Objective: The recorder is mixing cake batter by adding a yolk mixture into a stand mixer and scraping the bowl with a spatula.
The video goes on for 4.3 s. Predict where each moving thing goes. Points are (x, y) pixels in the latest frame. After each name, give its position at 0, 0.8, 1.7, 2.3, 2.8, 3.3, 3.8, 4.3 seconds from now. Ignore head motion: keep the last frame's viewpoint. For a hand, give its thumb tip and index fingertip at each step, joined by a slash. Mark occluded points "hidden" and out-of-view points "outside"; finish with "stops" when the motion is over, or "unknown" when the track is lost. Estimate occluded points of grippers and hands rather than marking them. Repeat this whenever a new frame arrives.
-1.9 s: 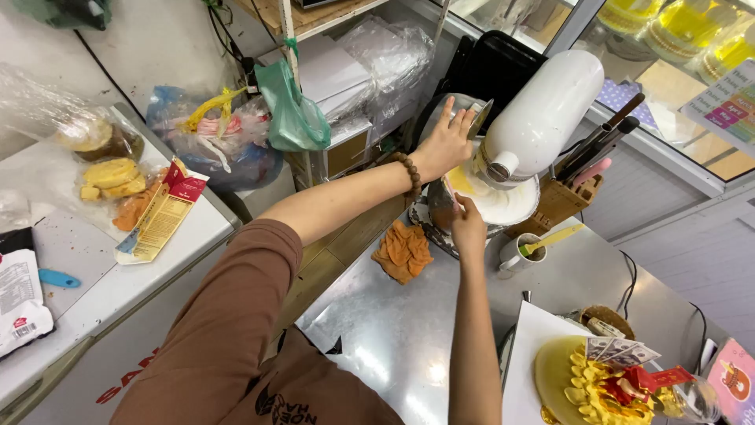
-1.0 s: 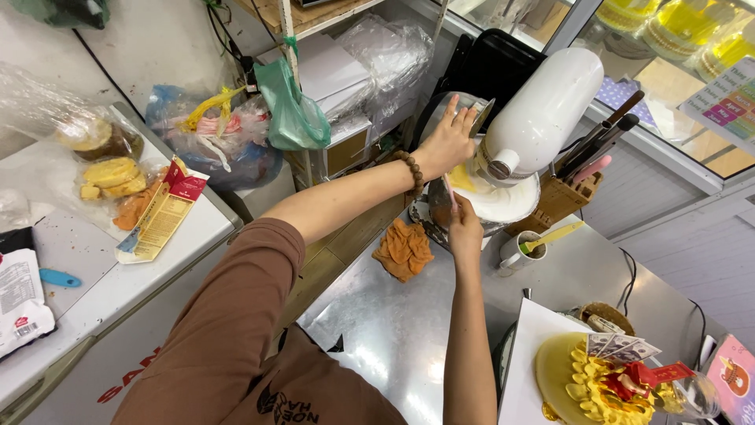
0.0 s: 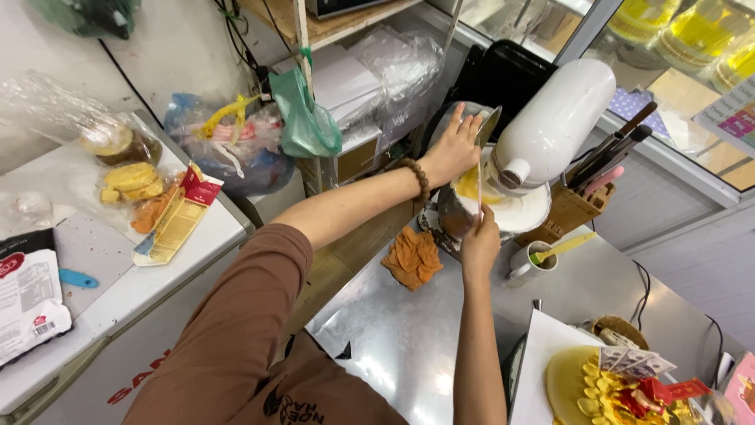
small steel bowl: (468, 128) (462, 136) (444, 137) (442, 142) (442, 145) (442, 145) (443, 159) (411, 176)
pink spatula: (480, 191) (482, 196) (502, 217) (491, 213) (504, 212) (491, 223) (506, 215) (506, 242)
left hand: (468, 151)/(460, 147) (451, 153)/(443, 133) (436, 162)/(427, 131) (439, 166)/(424, 142) (433, 167)/(418, 141) (432, 169)/(421, 142) (419, 184)/(414, 155) (390, 199)/(380, 179)
right hand: (475, 217)/(478, 205) (487, 230)/(491, 215) (515, 260)/(515, 245) (504, 249)/(505, 236) (516, 250)/(517, 237) (509, 257)/(508, 243) (525, 241)/(525, 232) (521, 280)/(517, 268)

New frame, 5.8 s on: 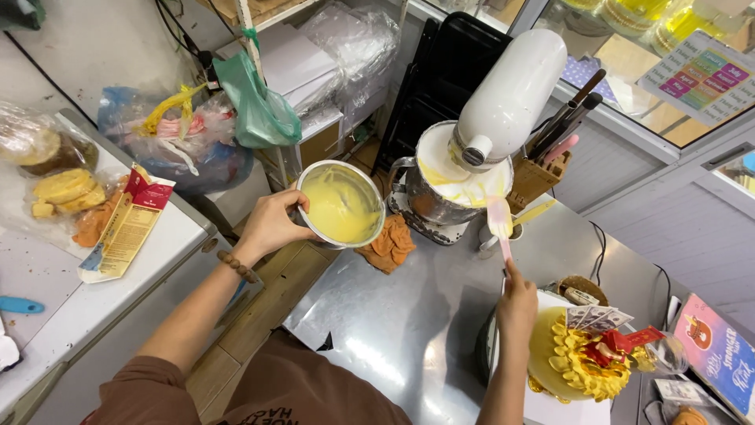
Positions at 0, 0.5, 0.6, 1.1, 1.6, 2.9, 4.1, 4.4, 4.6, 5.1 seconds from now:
small steel bowl: (340, 204) (392, 211) (401, 215) (406, 210) (412, 225) (416, 211) (410, 197) (409, 196) (408, 193) (412, 184)
pink spatula: (504, 238) (437, 235) (436, 200) (418, 219) (409, 234) (411, 223) (407, 207) (430, 189) (403, 220) (438, 188)
left hand: (317, 235)/(302, 212) (365, 240)/(351, 221) (369, 242)/(360, 223) (352, 243)/(351, 216) (354, 255)/(355, 232) (370, 245)/(369, 224) (364, 236)/(362, 212) (367, 235)/(362, 212) (370, 230)/(364, 208) (380, 226)/(365, 209)
right hand: (508, 281)/(510, 261) (479, 277)/(472, 254) (471, 240)/(464, 218) (457, 258)/(447, 233) (447, 271)/(438, 241) (438, 266)/(432, 239) (425, 251)/(422, 225) (449, 234)/(449, 209) (425, 260)/(424, 239) (462, 246)/(461, 221)

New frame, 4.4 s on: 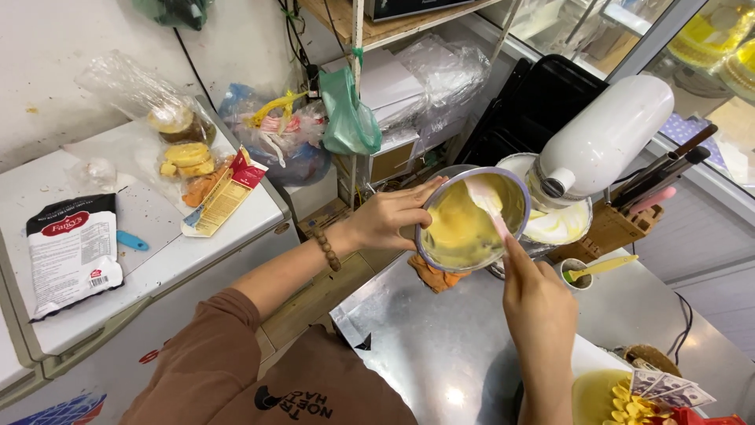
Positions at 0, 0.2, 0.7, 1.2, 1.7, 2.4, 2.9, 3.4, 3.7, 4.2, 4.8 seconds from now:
small steel bowl: (472, 217) (471, 213) (477, 206) (488, 212) (481, 214) (486, 215) (490, 214) (488, 217) (482, 214) stops
pink spatula: (494, 214) (461, 239) (503, 214) (486, 215) (481, 226) (504, 233) (515, 221) (542, 231) (504, 239) (521, 237) (530, 251)
left hand: (423, 247)/(424, 223) (427, 242)/(426, 220) (438, 240)/(427, 221) (447, 250)/(433, 229) (441, 251)/(428, 230) (445, 254)/(437, 237) (440, 247)/(438, 238) (436, 247)/(434, 240) (439, 247)/(436, 237) stops
right hand: (507, 261)/(511, 236) (477, 282)/(479, 263) (518, 274)/(522, 251) (498, 266)/(503, 244) (493, 278)/(496, 256) (515, 280)/(520, 263) (539, 265)/(537, 237) (575, 270)/(571, 249) (541, 285)/(535, 264) (551, 279)/(547, 260) (558, 304)/(558, 286)

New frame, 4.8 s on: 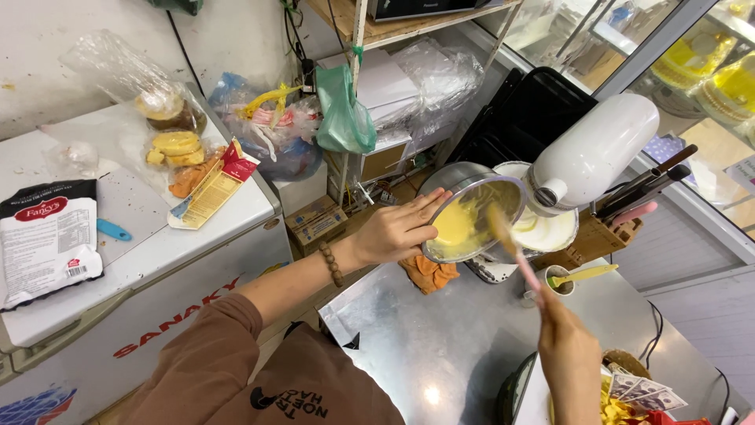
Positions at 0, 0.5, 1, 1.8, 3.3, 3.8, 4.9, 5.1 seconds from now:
small steel bowl: (472, 213) (470, 212) (467, 211) (448, 206) (432, 206) (428, 203) (502, 149) (501, 140)
pink spatula: (518, 254) (518, 249) (486, 273) (509, 256) (539, 285) (504, 264) (474, 208) (465, 192)
left hand: (433, 242)/(429, 233) (433, 234)/(426, 234) (431, 236)/(421, 236) (422, 232)/(416, 222) (414, 233)/(403, 219) (411, 233)/(399, 217) (480, 171)/(484, 161) (472, 156)/(474, 149)
right hand: (542, 306)/(542, 288) (543, 306)/(546, 279) (513, 309)/(511, 306) (535, 292)/(515, 288) (533, 318)/(537, 311) (500, 298)/(513, 282) (484, 226)/(476, 213) (471, 210)/(466, 198)

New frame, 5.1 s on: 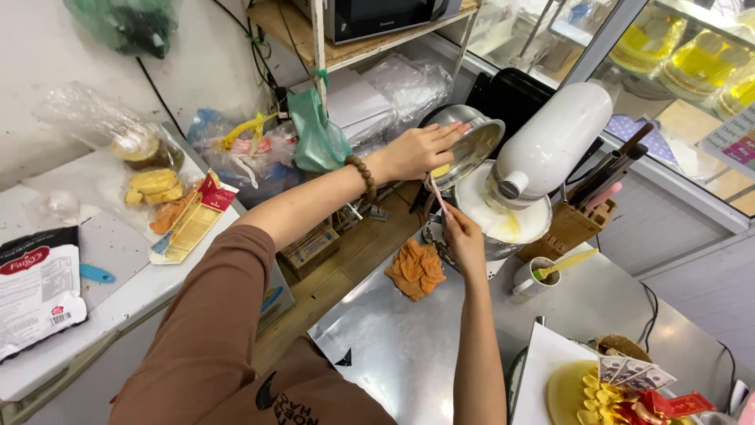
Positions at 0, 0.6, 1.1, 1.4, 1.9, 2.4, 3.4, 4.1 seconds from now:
small steel bowl: (464, 144) (469, 148) (463, 144) (469, 149) (457, 157) (446, 154) (457, 161) (452, 162)
pink spatula: (440, 198) (464, 203) (472, 203) (465, 208) (474, 201) (479, 195) (446, 208) (474, 198)
left hand: (439, 163)/(440, 156) (452, 170)/(459, 156) (452, 160)/(457, 153) (455, 169)/(459, 161) (442, 175)/(449, 159) (433, 173)/(440, 155) (438, 181)/(439, 168) (434, 181)/(435, 162)
right hand: (447, 215)/(442, 204) (470, 219)/(472, 209) (479, 226)/(481, 217) (472, 223)/(472, 215) (480, 230)/(483, 218) (485, 226)/(488, 214) (455, 226)/(455, 215) (477, 237)/(482, 218)

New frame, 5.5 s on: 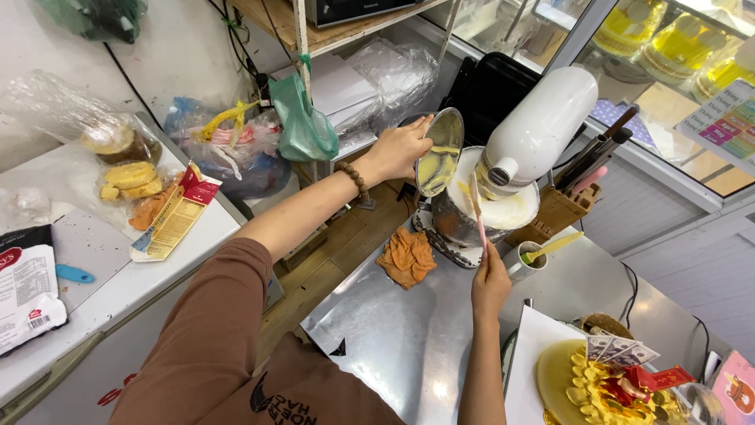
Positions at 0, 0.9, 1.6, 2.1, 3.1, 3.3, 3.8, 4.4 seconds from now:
small steel bowl: (433, 151) (432, 152) (434, 153) (436, 153) (435, 171) (433, 160) (434, 166) (407, 187)
pink spatula: (479, 216) (484, 220) (505, 239) (508, 278) (494, 179) (532, 191) (503, 216) (460, 223)
left hand: (426, 169)/(414, 153) (423, 172)/(414, 153) (422, 169)/(415, 154) (424, 173)/(417, 154) (406, 190)/(407, 174) (406, 183)/(400, 163) (389, 175)/(384, 157) (378, 185)/(371, 172)
right hand: (486, 254)/(490, 241) (480, 262)/(489, 245) (502, 266)/(492, 261) (510, 314)/(502, 310) (525, 225)/(517, 196) (552, 236)/(552, 218) (503, 260)/(500, 242) (478, 274)/(471, 258)

